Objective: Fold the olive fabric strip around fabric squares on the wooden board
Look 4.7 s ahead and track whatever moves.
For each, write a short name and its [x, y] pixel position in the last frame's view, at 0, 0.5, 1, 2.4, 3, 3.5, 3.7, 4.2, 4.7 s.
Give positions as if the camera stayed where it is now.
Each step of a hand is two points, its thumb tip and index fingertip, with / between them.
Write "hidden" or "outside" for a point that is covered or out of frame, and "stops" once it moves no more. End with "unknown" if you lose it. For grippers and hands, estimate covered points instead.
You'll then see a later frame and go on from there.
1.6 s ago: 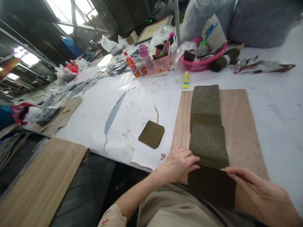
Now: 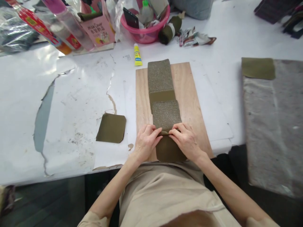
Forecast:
olive fabric square: [169, 146] [172, 145] [171, 146] [171, 146] [171, 146] [173, 146] [174, 146] [176, 146] [177, 145]
left hand: [160, 136]/[161, 129] [161, 136]/[158, 135] [161, 135]/[158, 133] [154, 136]/[159, 133] [154, 137]/[158, 133] [158, 139]/[165, 131] [157, 139]/[164, 131] [158, 140]/[167, 131] [160, 140]/[169, 131]
right hand: [171, 134]/[170, 135] [180, 134]/[180, 132] [169, 133]/[168, 132] [171, 134]/[164, 131] [171, 132]/[165, 131] [171, 133]/[165, 131] [174, 132]/[168, 131] [176, 132]/[170, 131] [182, 132]/[177, 132]

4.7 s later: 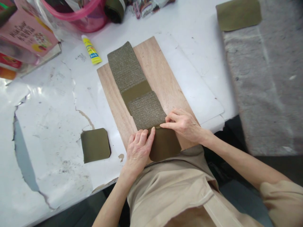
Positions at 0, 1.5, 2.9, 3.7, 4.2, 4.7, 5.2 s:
olive fabric square: [164, 143] [167, 142] [164, 148] [99, 143] [99, 142] [91, 146] [91, 146]
left hand: [148, 140]/[154, 128] [155, 135]/[166, 123] [159, 136]/[159, 133] [80, 149]/[82, 145] [81, 147]/[81, 142] [104, 142]/[103, 138] [145, 135]/[144, 127]
right hand: [167, 125]/[162, 126] [177, 124]/[169, 122] [165, 133]/[166, 134] [163, 132]/[161, 128] [161, 131]/[160, 129] [157, 130]/[154, 129] [155, 130]/[155, 132]

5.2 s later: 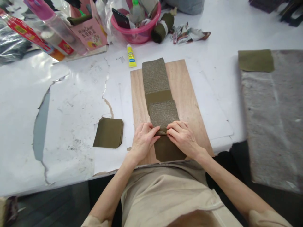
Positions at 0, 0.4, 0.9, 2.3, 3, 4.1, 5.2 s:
olive fabric square: [169, 146] [170, 145] [169, 146] [169, 145] [170, 145] [174, 144] [176, 146]
left hand: [158, 136]/[159, 128] [159, 135]/[157, 135] [159, 135]/[157, 133] [153, 136]/[158, 132] [155, 139]/[162, 131] [159, 138]/[167, 130] [164, 138]/[174, 130]
right hand: [169, 133]/[168, 135] [177, 132]/[177, 128] [167, 132]/[166, 130] [168, 132]/[163, 131] [169, 131]/[163, 130] [181, 130]/[174, 129] [185, 130]/[180, 130]

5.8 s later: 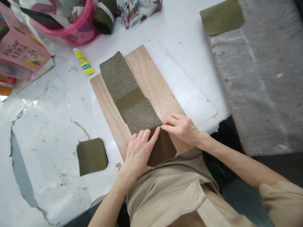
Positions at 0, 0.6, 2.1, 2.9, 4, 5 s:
olive fabric square: [161, 146] [159, 146] [159, 147] [131, 156] [96, 153] [91, 156]
left hand: [148, 140]/[158, 128] [144, 146]/[149, 135] [147, 137]/[150, 131] [113, 153]/[120, 151] [81, 157]/[81, 154] [143, 139]/[142, 135]
right hand: [166, 128]/[162, 128] [164, 129]/[161, 128] [159, 133]/[160, 133] [157, 133]/[159, 130] [152, 134]/[151, 133] [149, 133]/[147, 132]

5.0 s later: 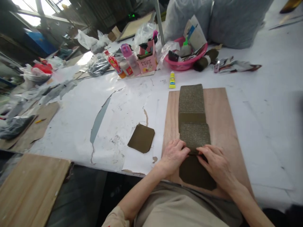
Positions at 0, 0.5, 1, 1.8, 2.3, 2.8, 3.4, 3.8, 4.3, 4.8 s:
olive fabric square: [196, 170] [200, 169] [198, 167] [199, 167] [199, 167] [199, 167] [199, 168] [203, 169] [205, 170] [207, 170]
left hand: [188, 155]/[188, 151] [188, 154]/[188, 152] [185, 150]/[187, 150] [180, 151]/[185, 150] [180, 152]/[184, 150] [180, 152]/[184, 150] [178, 153]/[184, 149] [182, 155]/[189, 150] [184, 157]/[193, 150] [185, 157]/[196, 152]
right hand: [199, 154]/[197, 152] [202, 158]/[203, 151] [196, 153]/[193, 151] [196, 154]/[190, 150] [196, 154]/[190, 149] [196, 153]/[189, 149] [197, 152]/[188, 149] [199, 153]/[193, 150] [202, 154]/[196, 151] [212, 156]/[204, 153]

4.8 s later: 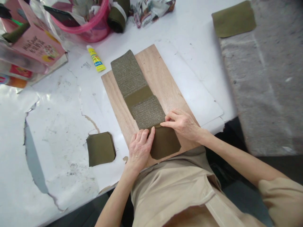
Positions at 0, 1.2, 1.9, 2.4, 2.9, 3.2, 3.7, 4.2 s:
olive fabric square: [164, 142] [166, 141] [167, 141] [167, 141] [161, 141] [159, 143] [159, 146] [151, 155]
left hand: [149, 139]/[155, 128] [152, 136]/[161, 125] [155, 135]/[164, 124] [158, 134]/[166, 123] [141, 142]/[143, 135] [140, 141]/[142, 137] [153, 133]/[155, 126] [147, 139]/[150, 137]
right hand: [167, 124]/[161, 125] [172, 123]/[167, 123] [173, 123]/[168, 123] [175, 125]/[167, 122] [177, 123]/[170, 121] [168, 126]/[165, 124] [167, 126]/[165, 126] [168, 131]/[171, 130]

